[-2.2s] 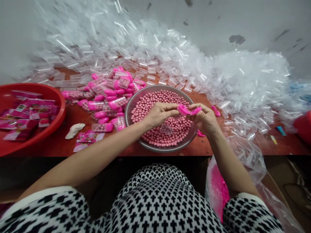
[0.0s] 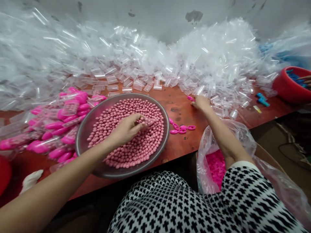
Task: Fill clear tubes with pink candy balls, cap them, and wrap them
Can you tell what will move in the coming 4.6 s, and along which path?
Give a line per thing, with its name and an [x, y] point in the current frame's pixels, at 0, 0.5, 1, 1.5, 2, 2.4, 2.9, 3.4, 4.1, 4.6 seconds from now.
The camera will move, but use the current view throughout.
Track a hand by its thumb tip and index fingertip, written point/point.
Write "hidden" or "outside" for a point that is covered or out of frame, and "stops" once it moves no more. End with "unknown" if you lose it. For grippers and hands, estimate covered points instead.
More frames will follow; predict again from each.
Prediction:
clear plastic tube: [147, 122] [144, 127] [136, 129] [135, 131] [135, 131] [138, 133] [136, 128] [94, 118] hidden hidden
pink flip cap: [190, 98] [175, 103] [152, 109] [145, 121] [144, 123] [148, 128] [140, 116] [101, 105] hidden hidden
clear plastic tube: hidden hidden hidden hidden hidden hidden hidden hidden [155, 89] [145, 116]
left hand: [148, 124]/[147, 125] [147, 127]/[149, 122] [142, 131]/[146, 125] [142, 131]/[147, 128] [142, 130]/[148, 130] [144, 131]/[147, 133] [137, 124]/[140, 125] [100, 115]/[105, 109] [119, 111]/[125, 101] [137, 117]/[140, 118]
right hand: [193, 102]/[194, 99] [174, 108]/[175, 104] [148, 127]/[151, 117] [145, 132]/[147, 130] [143, 132]/[149, 131] [145, 132]/[130, 119] [138, 130]/[141, 109] [142, 116]/[144, 96] [156, 92]/[156, 91] [166, 117]/[163, 111]

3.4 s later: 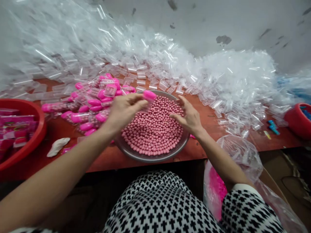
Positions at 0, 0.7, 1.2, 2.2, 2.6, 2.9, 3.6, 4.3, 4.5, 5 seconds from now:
clear plastic tube: hidden [179, 93] [175, 113] [178, 120] [178, 120] [174, 122] [173, 119] [176, 124] [175, 126] hidden
pink flip cap: hidden hidden hidden [197, 122] [187, 117] [180, 120] [177, 116] [182, 122] [180, 122] hidden
left hand: [148, 102]/[149, 99] [159, 103]/[165, 97] [170, 112]/[170, 114] [182, 124]/[180, 119] [180, 125]/[180, 122] [178, 125]/[181, 122] [178, 122]/[179, 119] [177, 126]/[181, 120] [176, 127]/[180, 123] unknown
right hand: [172, 112]/[177, 96] [179, 96]/[179, 95] [190, 119]/[188, 113] [196, 123]/[195, 120] [187, 119]/[185, 115] [180, 123]/[176, 118] [180, 120]/[175, 113] [182, 120]/[176, 120] [181, 122]/[178, 119] [202, 113]/[198, 111]

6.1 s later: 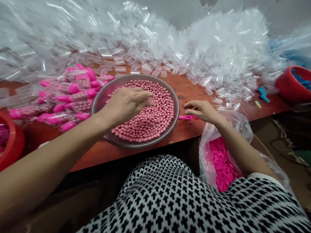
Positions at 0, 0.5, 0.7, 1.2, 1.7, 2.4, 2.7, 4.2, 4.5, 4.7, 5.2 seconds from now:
clear plastic tube: [150, 101] [160, 105] [159, 103] [159, 104] [157, 105] [159, 113] [156, 104] hidden hidden hidden hidden
pink flip cap: [185, 118] [184, 109] [183, 102] [167, 100] [159, 103] [161, 111] [155, 99] hidden hidden hidden hidden
clear plastic tube: hidden hidden hidden hidden hidden hidden hidden hidden hidden [196, 91] [144, 109]
left hand: [152, 102]/[153, 99] [161, 107]/[162, 108] [159, 105]/[158, 101] [156, 108]/[157, 104] [156, 108]/[160, 105] [157, 112]/[161, 114] [153, 104]/[157, 103] unknown
right hand: [183, 112]/[182, 110] [186, 114]/[186, 112] [188, 104]/[185, 100] [164, 105]/[169, 96] [157, 108]/[152, 100] [159, 117]/[155, 113] [154, 106]/[150, 96] [213, 99]/[210, 96] [215, 98]/[214, 96] [196, 91]/[195, 89] [192, 112]/[192, 109]

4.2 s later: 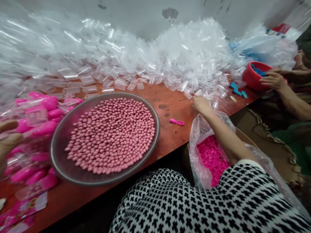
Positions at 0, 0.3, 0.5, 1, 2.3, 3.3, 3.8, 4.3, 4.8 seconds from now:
clear plastic tube: hidden hidden [173, 101] [119, 133] [131, 127] [127, 128] [130, 132] [130, 133] [120, 127]
pink flip cap: [177, 122] [177, 122] [177, 122] [177, 122] [136, 121] [128, 121] [135, 128] [133, 130] [127, 117]
right hand: [193, 103]/[190, 100] [195, 101]/[194, 99] [172, 102]/[171, 99] [175, 122]/[174, 118] [133, 126]/[134, 115] [130, 123]/[125, 116] [138, 131]/[134, 132] [135, 132]/[131, 135] [144, 122]/[142, 109]

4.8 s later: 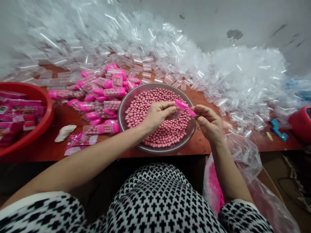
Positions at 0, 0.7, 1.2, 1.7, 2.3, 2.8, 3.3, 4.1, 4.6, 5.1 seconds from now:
metal bowl of pink candy balls: [157, 118] [157, 118] [157, 118] [157, 118] [184, 111] [222, 103] [203, 107] stops
clear plastic tube: [176, 113] [180, 119] [177, 117] hidden hidden hidden hidden hidden hidden hidden
pink flip cap: [184, 107] [186, 113] [182, 112] hidden hidden hidden hidden hidden hidden hidden
pink printed wrapper: [82, 140] [82, 140] [82, 140] [82, 140] [82, 140] [82, 140] [82, 140] [85, 138] [102, 146] [158, 133]
pink printed wrapper: [74, 150] [74, 150] [74, 150] [74, 150] [74, 150] [74, 150] [74, 150] [90, 151] [99, 152] [150, 136]
left hand: [181, 110]/[183, 106] [180, 115]/[184, 113] [177, 112]/[181, 111] [122, 88]/[106, 67] [176, 130]/[162, 109] [215, 105]/[205, 89] [172, 156]/[167, 142] [89, 139]/[73, 139] [102, 144]/[99, 142] [112, 128]/[111, 121]
right hand: [197, 117]/[195, 106] [196, 106]/[183, 107] [181, 103]/[176, 108] [193, 119]/[200, 107] [204, 124]/[208, 112] unknown

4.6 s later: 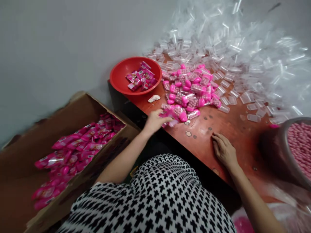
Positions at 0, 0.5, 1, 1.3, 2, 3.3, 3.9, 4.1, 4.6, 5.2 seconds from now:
clear plastic tube: [177, 111] [177, 111] [177, 111] [177, 111] [177, 111] [177, 111] [177, 114] [177, 114] [177, 134] [180, 134]
pink flip cap: [183, 116] [183, 116] [183, 116] [183, 116] [183, 116] [183, 116] [180, 111] [178, 108] [178, 127] [180, 127]
pink printed wrapper: [169, 118] [207, 138] [207, 138] [207, 138] [207, 138] [188, 131] [167, 129] [163, 123] [169, 122] [172, 119]
pink printed wrapper: [165, 122] [201, 135] stops
small white rag: [154, 98] [154, 98] [155, 102] [154, 107] stops
left hand: [172, 117]/[168, 115] [183, 112]/[183, 106] [156, 102]/[154, 103] [159, 109]/[154, 106] [201, 140]/[203, 129] [189, 134]/[189, 135] [168, 126]/[164, 131] [163, 119]/[163, 122] [167, 119]/[167, 121] [178, 124]/[176, 126]
right hand: [213, 142]/[210, 137] [225, 145]/[222, 141] [223, 144]/[219, 141] [222, 144]/[219, 141] [223, 143]/[219, 140] [191, 131]/[194, 125] [179, 115]/[171, 116] [181, 114]/[180, 111] [179, 133]/[179, 133] [180, 134]/[181, 133]

